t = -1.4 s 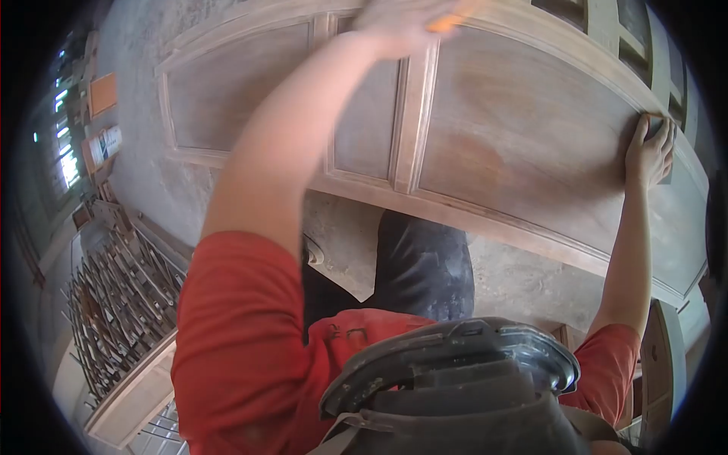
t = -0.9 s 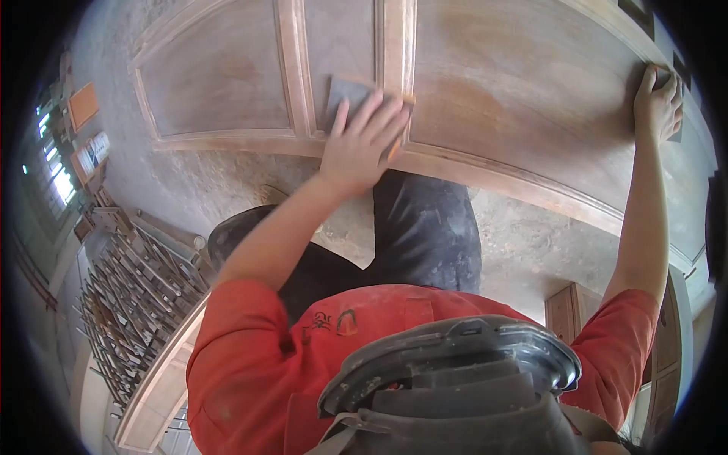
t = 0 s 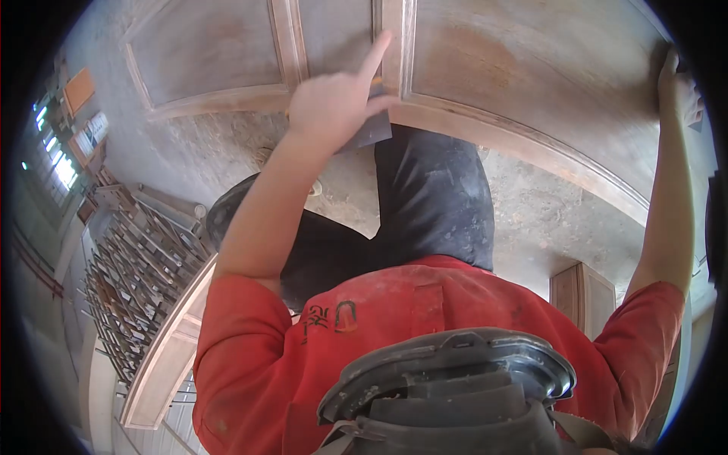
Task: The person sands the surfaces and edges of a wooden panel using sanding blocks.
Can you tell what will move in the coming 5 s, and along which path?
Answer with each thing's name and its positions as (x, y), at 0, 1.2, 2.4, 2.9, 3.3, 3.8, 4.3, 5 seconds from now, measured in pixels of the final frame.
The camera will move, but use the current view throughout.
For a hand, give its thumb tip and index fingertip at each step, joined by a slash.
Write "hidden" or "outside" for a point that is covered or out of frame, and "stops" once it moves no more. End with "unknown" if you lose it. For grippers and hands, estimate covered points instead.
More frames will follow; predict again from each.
gray and orange sanding block: (364, 119) (367, 94) (379, 95) (384, 38) (357, 65) (328, 98) (324, 24) (330, 17)
gray and orange sanding block: hidden hidden hidden hidden hidden (634, 74) (596, 183) (551, 155)
left hand: (392, 106)/(383, 48) (411, 105)/(391, 65) (427, 124)/(430, 85) (465, 71)/(471, 20) (343, 32)/outside (350, 111)/(369, 83) (356, 37)/(368, 11) (350, 35)/(366, 9)

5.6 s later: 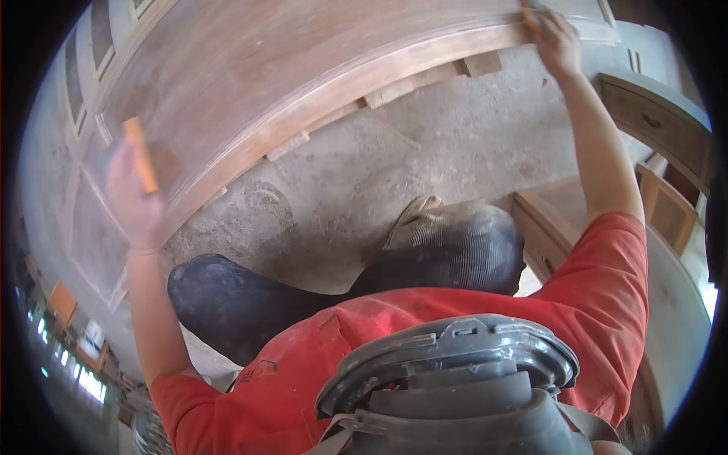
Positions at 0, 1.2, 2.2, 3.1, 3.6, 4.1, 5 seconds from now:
gray and orange sanding block: (134, 157) (596, 18) (434, 40) (583, 31) (588, 37) outside outside
gray and orange sanding block: (544, 19) (558, 87) (556, 90) (556, 88) (557, 88) (558, 87) (546, 49)
left hand: (151, 166)/(141, 135) (602, 36)/(613, 34) (445, 77)/(464, 45) (614, 53)/(608, 46) (606, 53)/(600, 52) (601, 44)/(596, 42) outside
right hand: (537, 25)/(533, 13) (538, 75)/(554, 68) (538, 73)/(553, 67) (538, 73)/(553, 67) (537, 72)/(554, 67) (539, 72)/(555, 67) (543, 68)/(532, 40)

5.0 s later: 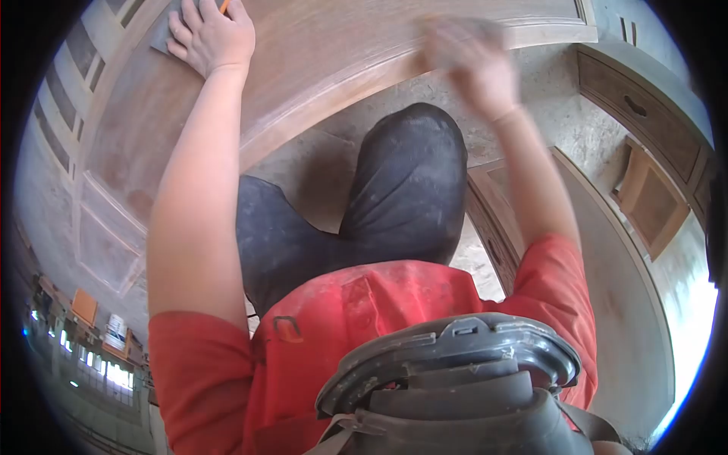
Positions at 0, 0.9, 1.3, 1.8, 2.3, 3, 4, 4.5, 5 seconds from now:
gray and orange sanding block: (191, 25) (191, 2) (186, 4) outside (187, 0) outside (182, 14) (181, 7) (178, 9)
gray and orange sanding block: (457, 43) hidden hidden hidden hidden hidden (587, 6) outside outside
left hand: outside (226, 5)/outside (226, 5)/outside (225, 0)/outside (224, 4)/outside (226, 0)/outside (217, 18)/outside (223, 8)/outside (222, 5)/outside

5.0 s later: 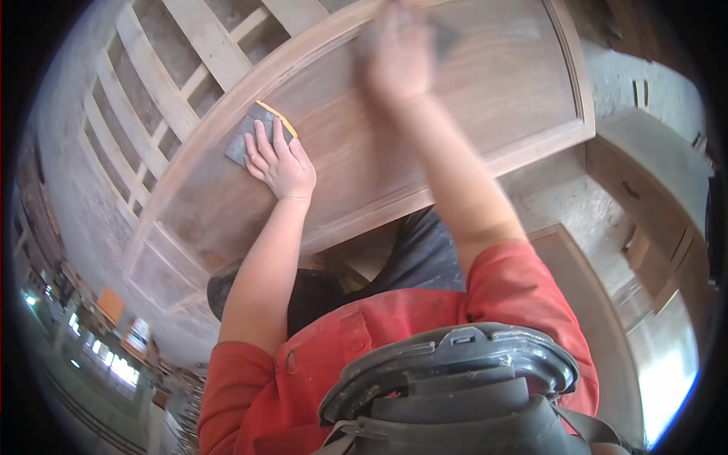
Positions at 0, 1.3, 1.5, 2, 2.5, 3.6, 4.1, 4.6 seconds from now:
gray and orange sanding block: (260, 136) (262, 85) (195, 162) (271, 79) (165, 221) (171, 240) (173, 256) (174, 256)
gray and orange sanding block: (412, 41) (548, 96) (481, 103) (473, 103) (468, 100) (291, 105) (200, 154) (172, 193)
left hand: (296, 139)/(279, 116) (279, 112)/(295, 75) (210, 177)/(210, 150) (295, 95)/(297, 58) (178, 225)/(170, 209) (179, 229)/(167, 230) (170, 248)/(170, 248) (171, 242)/(166, 245)
right hand: (382, 44)/(386, 16) (524, 71)/(549, 60) (451, 87)/(481, 67) (437, 87)/(471, 65) (431, 82)/(464, 66) (291, 123)/(265, 101) (219, 170)/(194, 170) (189, 206)/(171, 203)

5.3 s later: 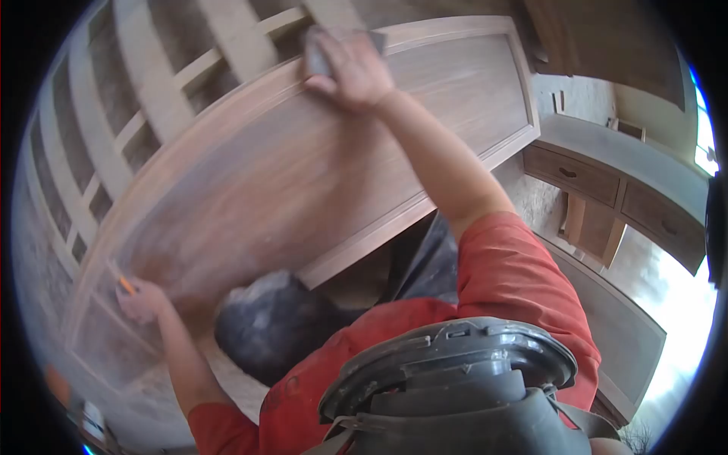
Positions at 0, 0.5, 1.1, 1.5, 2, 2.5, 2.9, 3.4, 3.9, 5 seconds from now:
gray and orange sanding block: (127, 292) (129, 293) (131, 295) (136, 313) (124, 303) (157, 258) (160, 260) (224, 300) (180, 354) (226, 311)
gray and orange sanding block: (344, 55) (498, 29) (251, 203) (210, 218) (262, 215) (514, 94) (302, 228) (376, 208) (252, 312) (492, 156)
left hand: (128, 279)/(119, 289) (129, 281)/(123, 288) (129, 273)/(117, 285) (126, 284)/(118, 280) (126, 289)/(116, 283) (172, 245)/(151, 244) (176, 245)/(154, 245) (245, 314)/(232, 302) (194, 358)/(184, 353) (240, 308)/(226, 307)
right hand: (309, 81)/(321, 36) (480, 11)/(501, 17) (246, 235)/(220, 195) (202, 244)/(181, 200) (252, 253)/(231, 211) (498, 81)/(517, 67) (288, 269)/(268, 224) (377, 222)/(369, 200) (272, 322)/(247, 323) (491, 165)/(488, 151)

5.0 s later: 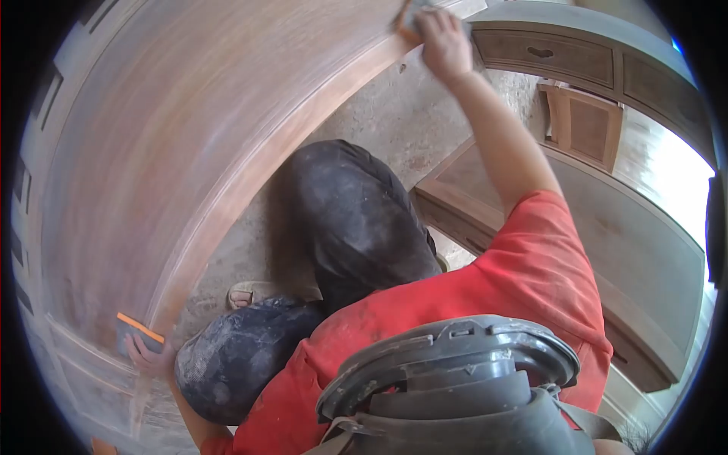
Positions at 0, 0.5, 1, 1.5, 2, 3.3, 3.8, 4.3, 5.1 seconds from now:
gray and orange sanding block: (139, 336) (134, 339) (135, 332) (133, 339) (178, 282) (162, 327) (158, 356) (150, 355) (100, 257)
gray and orange sanding block: (423, 19) (391, 36) (270, 170) (295, 143) (264, 72) (259, 82) (264, 79) (268, 80) (347, 72)
left hand: (157, 326)/(133, 331) (156, 338)/(131, 336) (156, 343)/(133, 328) (148, 345)/(130, 333) (197, 294)/(191, 271) (164, 331)/(144, 318) (170, 354)/(148, 346) (170, 343)/(138, 338) (119, 256)/(86, 239)
right hand: (427, 34)/(414, 14) (373, 61)/(365, 29) (281, 199)/(246, 187) (304, 169)/(271, 150) (268, 92)/(255, 71) (265, 105)/(247, 83) (264, 98)/(255, 69) (270, 106)/(255, 72) (304, 104)/(326, 45)

